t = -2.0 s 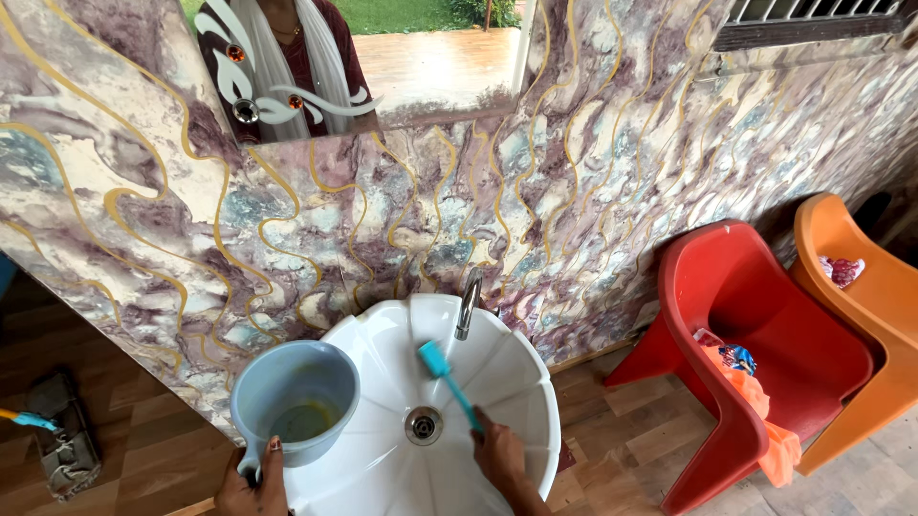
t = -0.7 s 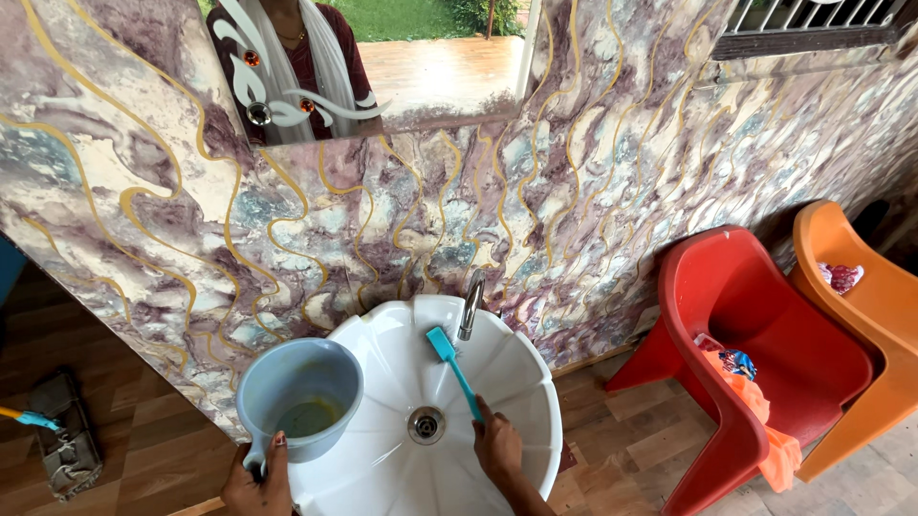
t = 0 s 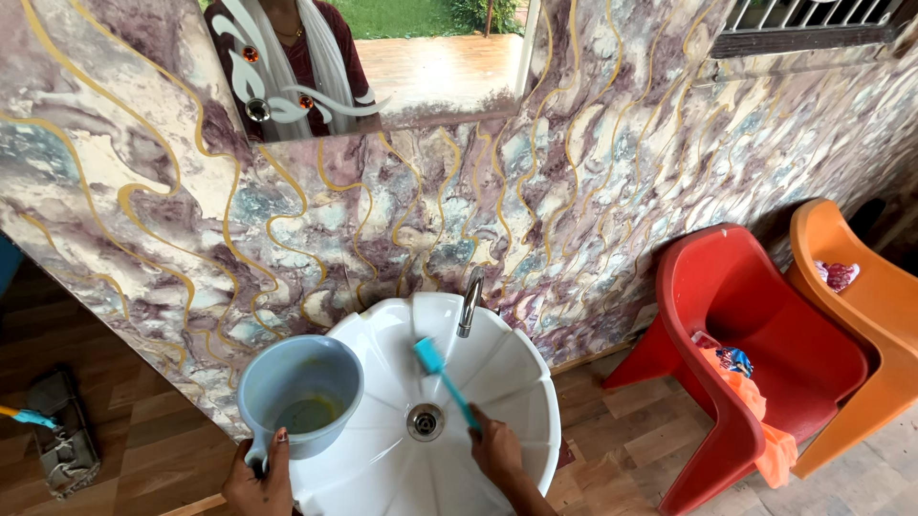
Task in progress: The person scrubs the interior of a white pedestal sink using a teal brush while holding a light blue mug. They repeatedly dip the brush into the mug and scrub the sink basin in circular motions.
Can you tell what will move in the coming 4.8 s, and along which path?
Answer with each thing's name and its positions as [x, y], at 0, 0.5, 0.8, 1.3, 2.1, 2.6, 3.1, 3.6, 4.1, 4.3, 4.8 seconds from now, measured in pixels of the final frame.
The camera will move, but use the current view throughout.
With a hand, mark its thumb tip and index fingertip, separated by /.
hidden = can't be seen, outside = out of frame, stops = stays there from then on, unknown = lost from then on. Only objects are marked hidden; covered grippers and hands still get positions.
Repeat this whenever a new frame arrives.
teal scrub brush: [448, 381] [449, 379] [402, 432] [447, 383] [398, 443] [437, 395] [468, 384] [452, 404] [417, 444] [460, 396] [421, 441]
right hand: [470, 429]/[471, 402] [473, 427]/[473, 400] [444, 463]/[434, 438] [469, 429]/[468, 403] [443, 471]/[431, 447] [467, 438]/[464, 412] [494, 434]/[497, 406] [485, 445]/[485, 418] [468, 471]/[458, 446] [491, 442]/[491, 414] [468, 470]/[458, 445]

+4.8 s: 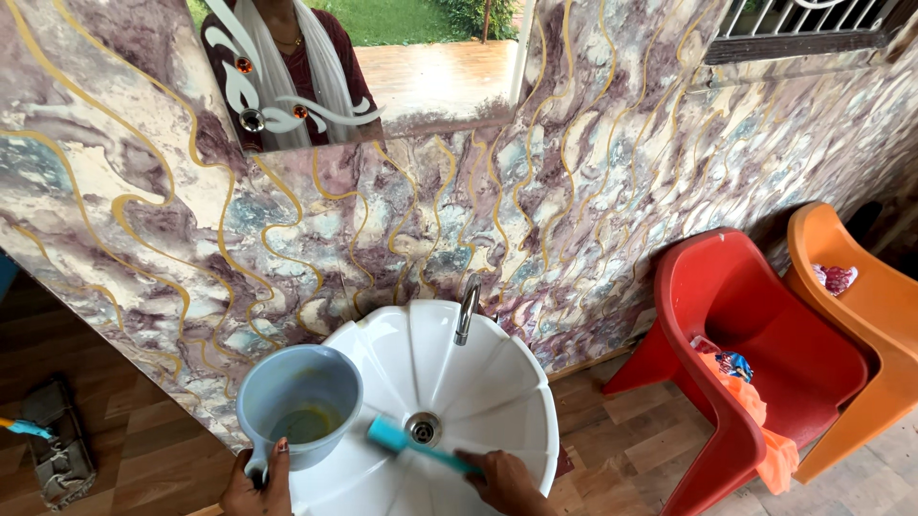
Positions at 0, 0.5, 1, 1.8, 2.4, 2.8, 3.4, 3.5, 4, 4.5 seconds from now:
teal scrub brush: [419, 447] [417, 447] [456, 402] [413, 449] [425, 432] [460, 381] [456, 384] [456, 384] [447, 391] [415, 427]
right hand: [466, 477]/[456, 452] [464, 490]/[455, 455] [484, 453]/[484, 423] [465, 485]/[452, 458] [469, 468]/[459, 442] [485, 434]/[486, 405] [481, 433]/[481, 406] [479, 436]/[481, 408] [476, 437]/[476, 409] [461, 462]/[451, 435]

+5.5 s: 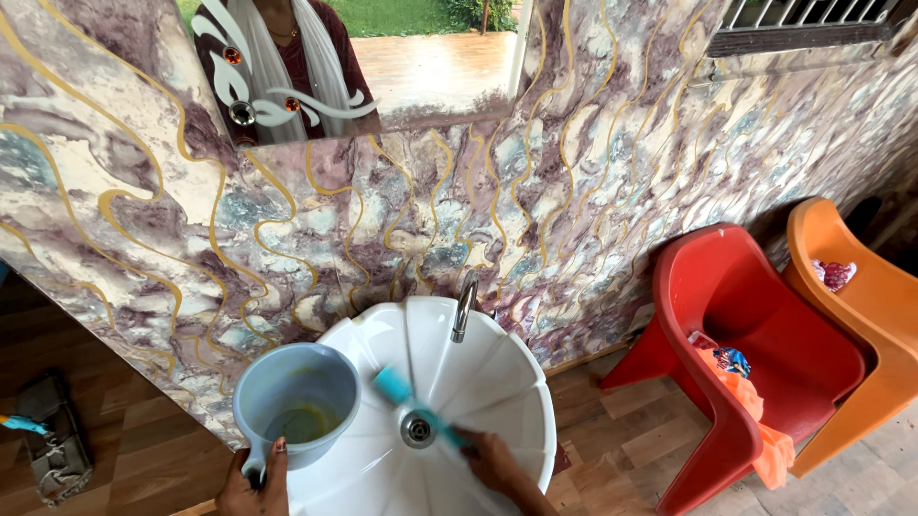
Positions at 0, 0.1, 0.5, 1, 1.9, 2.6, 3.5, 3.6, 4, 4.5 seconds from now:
teal scrub brush: [420, 411] [398, 443] [449, 383] [454, 376] [401, 443] [407, 435] [451, 379] [428, 407] [450, 382] [417, 421]
right hand: [462, 448]/[449, 420] [457, 473]/[439, 451] [476, 435]/[475, 408] [481, 432]/[481, 403] [455, 475]/[435, 448] [454, 467]/[439, 440] [481, 436]/[479, 405] [467, 451]/[457, 420] [484, 435]/[481, 406] [463, 449]/[457, 430]

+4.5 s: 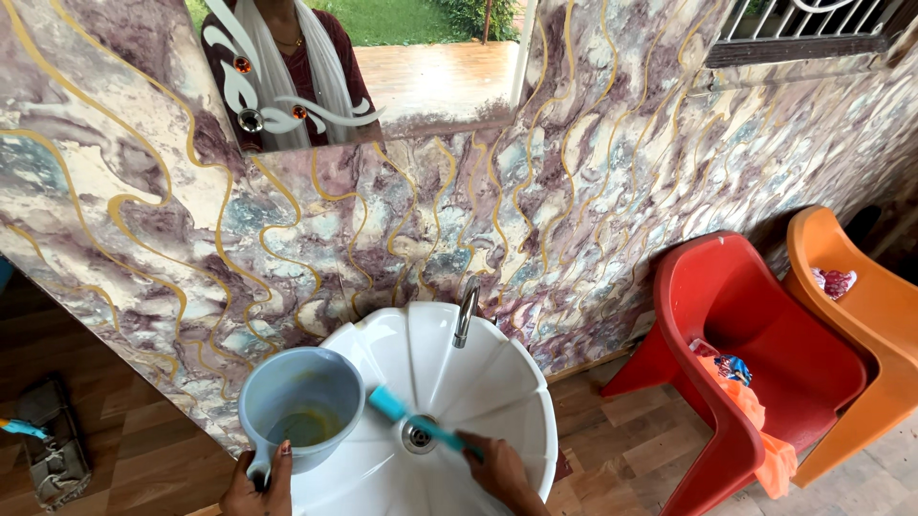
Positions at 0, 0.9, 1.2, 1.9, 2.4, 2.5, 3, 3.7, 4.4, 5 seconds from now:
light blue plastic mug: [301, 409] [304, 406] [304, 405] [304, 408] [302, 409] [306, 407] [319, 395] [364, 369] [369, 364] [321, 393]
teal scrub brush: [419, 423] [458, 397] [414, 457] [431, 457] [424, 476] [437, 447] [407, 452] [424, 431] [424, 428] [402, 451]
left hand: [286, 445]/[275, 446] [290, 442]/[276, 442] [292, 442]/[278, 443] [290, 443]/[275, 443] [288, 444]/[274, 444] [290, 441]/[276, 443] [310, 407]/[286, 405] [389, 368]/[365, 361] [394, 359]/[367, 354] [294, 385]/[283, 392]
right hand: [465, 451]/[458, 432] [493, 442]/[491, 417] [471, 473]/[459, 455] [484, 482]/[477, 464] [483, 493]/[473, 475] [487, 476]/[478, 456] [461, 479]/[451, 457] [469, 474]/[458, 440] [469, 468]/[458, 437] [459, 477]/[446, 454]

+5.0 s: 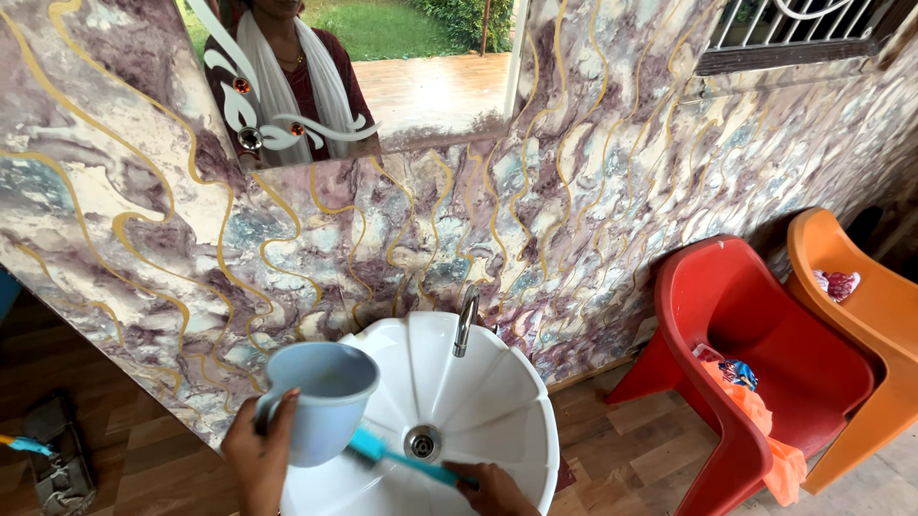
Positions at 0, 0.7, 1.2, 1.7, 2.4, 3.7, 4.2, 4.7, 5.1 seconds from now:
light blue plastic mug: [318, 401] [290, 422] stops
teal scrub brush: [402, 459] [408, 443] [400, 459] [429, 425] [399, 458] [404, 480] [414, 477] [449, 458] [474, 407]
left hand: [292, 394]/[280, 401] [261, 460]/[258, 458] [267, 467]/[265, 468] [268, 465]/[262, 461] [269, 465]/[261, 457] [263, 461]/[253, 462] stops
right hand: [458, 484]/[445, 461] [461, 476]/[451, 454] [454, 488]/[439, 463] [469, 466]/[460, 440] [451, 486]/[439, 462] [462, 509]/[449, 485] [468, 508]/[455, 484] [500, 490]/[489, 467] [511, 456]/[510, 428]

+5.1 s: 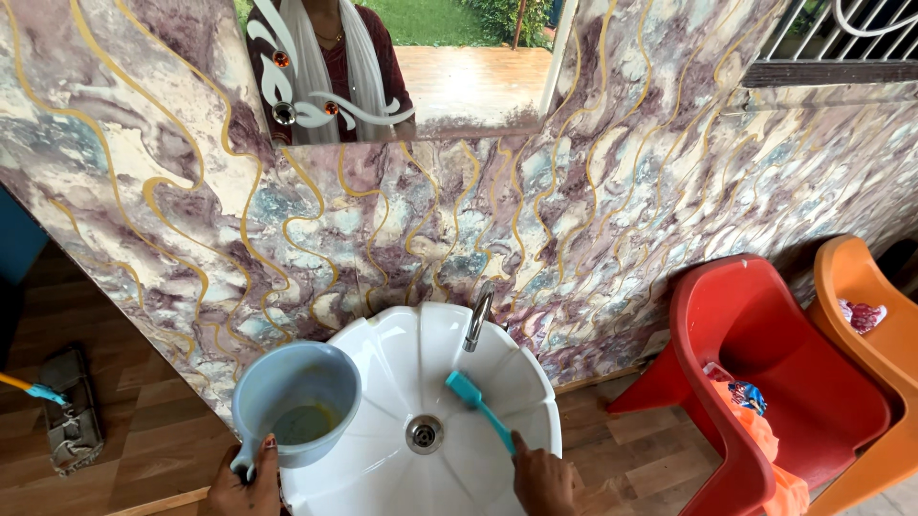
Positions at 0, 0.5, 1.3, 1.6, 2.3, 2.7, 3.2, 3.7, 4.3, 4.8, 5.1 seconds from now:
teal scrub brush: [483, 409] [439, 424] [446, 401] [428, 417] [440, 411] [422, 425] [447, 404] [460, 397] [472, 390] [456, 399] [428, 427]
right hand: [516, 463]/[517, 434] [478, 471]/[474, 439] [472, 458]/[473, 424] [468, 465]/[463, 431] [473, 462]/[472, 428] [462, 473]/[457, 438] [472, 462]/[474, 425] [481, 456]/[486, 422] [486, 453]/[494, 420] [481, 456]/[486, 424] [467, 470]/[464, 442]

